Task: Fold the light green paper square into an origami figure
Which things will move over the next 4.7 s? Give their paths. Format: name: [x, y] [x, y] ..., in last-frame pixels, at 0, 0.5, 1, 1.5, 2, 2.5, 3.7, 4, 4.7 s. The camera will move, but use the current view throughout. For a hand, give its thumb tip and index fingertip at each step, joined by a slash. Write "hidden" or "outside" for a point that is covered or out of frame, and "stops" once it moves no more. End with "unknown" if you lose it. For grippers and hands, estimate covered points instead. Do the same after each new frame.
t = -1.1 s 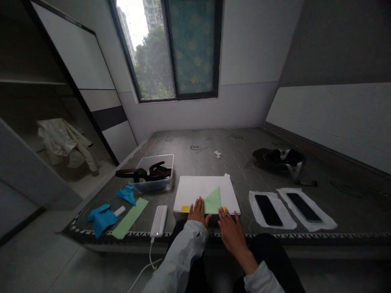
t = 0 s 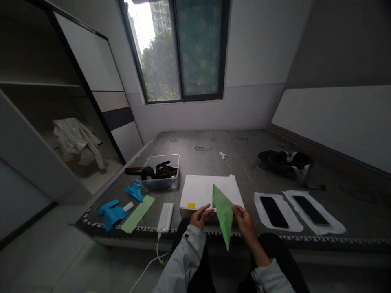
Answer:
light green origami paper: [223, 212] [212, 220] [210, 211] [212, 213] [215, 221] [216, 227] [218, 226] [218, 225] [218, 221]
left hand: [206, 210]/[208, 204] [211, 212]/[212, 215] [211, 213]/[212, 211] [213, 216]/[213, 210] [209, 216]/[211, 211] [212, 214]/[211, 214] [209, 216]/[212, 211] [209, 215]/[210, 216] [209, 218]/[214, 207]
right hand: [232, 206]/[229, 206] [218, 214]/[221, 206] [211, 220]/[212, 208] [215, 221]/[214, 207] [226, 222]/[217, 208] [221, 219]/[215, 209] [225, 214]/[221, 211] [225, 212]/[221, 207] [230, 210]/[219, 206]

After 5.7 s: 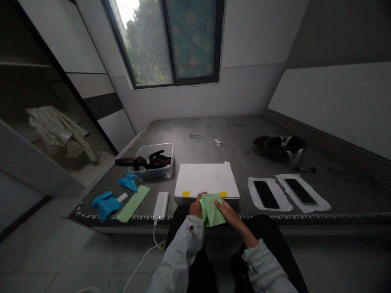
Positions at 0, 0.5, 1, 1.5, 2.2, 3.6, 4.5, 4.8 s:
light green origami paper: [212, 210] [217, 207] [216, 207] [215, 208] [216, 217] [218, 212] [213, 206] [214, 205]
left hand: [208, 207]/[207, 195] [202, 196]/[202, 193] [211, 205]/[210, 203] [207, 200]/[204, 199] [210, 203]/[210, 202] [211, 216]/[216, 209] [204, 199]/[202, 201] [203, 197]/[202, 203]
right hand: [215, 200]/[211, 199] [220, 197]/[218, 194] [221, 194]/[217, 195] [222, 196]/[218, 194] [220, 200]/[215, 196] [218, 212]/[214, 199] [218, 205]/[220, 192] [222, 197]/[217, 199]

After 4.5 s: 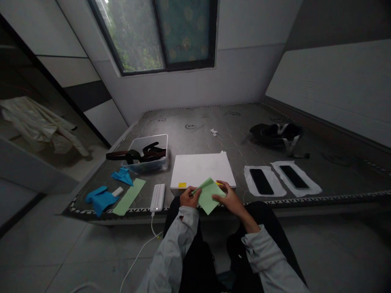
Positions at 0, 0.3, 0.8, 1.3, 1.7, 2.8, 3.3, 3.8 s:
light green origami paper: [209, 196] [210, 195] [215, 207] [211, 206] [217, 198] [215, 198] [209, 194] [210, 195]
left hand: [200, 189]/[198, 191] [199, 187]/[199, 193] [203, 191]/[205, 192] [201, 190]/[204, 191] [206, 194]/[208, 194] [210, 195]/[209, 194] [202, 190]/[202, 190] [203, 191]/[203, 187]
right hand: [214, 195]/[216, 182] [218, 187]/[213, 189] [218, 187]/[212, 191] [215, 191]/[212, 196] [220, 192]/[218, 188] [216, 193]/[215, 190] [215, 202]/[213, 186] [213, 205]/[211, 195]

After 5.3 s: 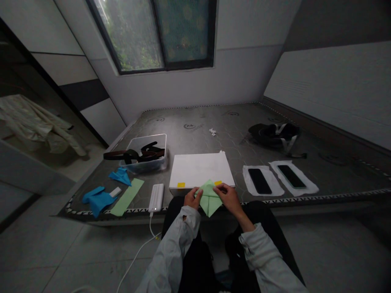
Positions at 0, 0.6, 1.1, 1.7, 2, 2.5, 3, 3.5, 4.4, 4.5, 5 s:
light green origami paper: [210, 199] [208, 197] [209, 196] [208, 197] [209, 194] [214, 191] [214, 194] [216, 190] [213, 194] [213, 194] [210, 198]
left hand: [202, 190]/[203, 191] [201, 190]/[198, 185] [201, 189]/[202, 193] [198, 188]/[199, 189] [197, 186]/[200, 193] [208, 194]/[207, 195] [208, 194]/[207, 194] [208, 196]/[201, 181] [207, 196]/[208, 194] [203, 191]/[203, 192] [201, 189]/[198, 188]
right hand: [214, 188]/[215, 189] [214, 186]/[214, 182] [216, 185]/[214, 182] [213, 195]/[214, 189] [219, 189]/[216, 183] [213, 192]/[213, 189] [224, 182]/[218, 184] [217, 188]/[216, 188] [214, 190]/[212, 192] [213, 191]/[211, 192] [210, 195]/[209, 194]

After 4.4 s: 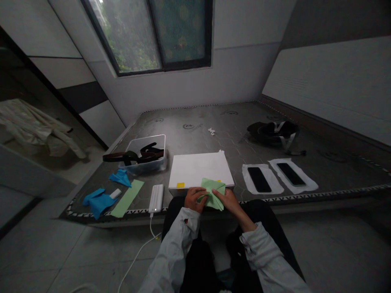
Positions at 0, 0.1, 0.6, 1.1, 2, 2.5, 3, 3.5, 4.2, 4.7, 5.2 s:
light green origami paper: [213, 194] [212, 194] [209, 197] [212, 207] [214, 206] [211, 203] [209, 201] [211, 199] [209, 197] stops
left hand: [206, 196]/[207, 193] [202, 191]/[202, 192] [200, 189]/[198, 187] [207, 195]/[205, 193] [206, 194]/[206, 196] [204, 191]/[205, 195] [197, 185]/[207, 192] [204, 193]/[203, 191] [207, 194]/[204, 188] [204, 191]/[203, 195] [201, 192]/[198, 197]
right hand: [213, 190]/[211, 191] [212, 190]/[210, 191] [209, 194]/[208, 194] [211, 194]/[208, 192] [213, 190]/[216, 201] [218, 185]/[210, 183] [214, 189]/[210, 192] [216, 205]/[212, 193] [216, 195]/[214, 198] [215, 189]/[217, 187] [213, 190]/[212, 184]

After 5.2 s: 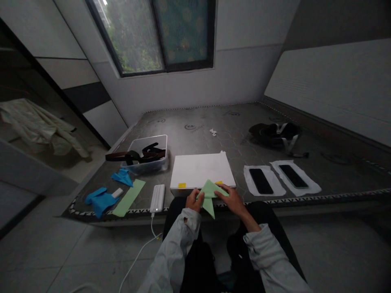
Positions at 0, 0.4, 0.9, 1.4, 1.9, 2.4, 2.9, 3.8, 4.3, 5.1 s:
light green origami paper: [209, 196] [208, 196] [208, 196] [209, 196] [210, 192] [211, 193] [217, 193] [215, 190] [218, 192] [219, 200]
left hand: [203, 192]/[200, 198] [201, 193]/[199, 197] [202, 192]/[199, 196] [204, 193]/[198, 184] [206, 191]/[203, 190] [206, 191]/[204, 189] [208, 194]/[207, 189] [205, 192]/[201, 196] [211, 196]/[210, 200] [213, 200]/[213, 201]
right hand: [215, 191]/[214, 185] [216, 188]/[212, 186] [217, 186]/[213, 189] [212, 193]/[214, 190] [221, 186]/[219, 186] [216, 191]/[212, 185] [222, 183]/[214, 185] [211, 190]/[210, 192] [212, 191]/[214, 190] [217, 193]/[219, 202]

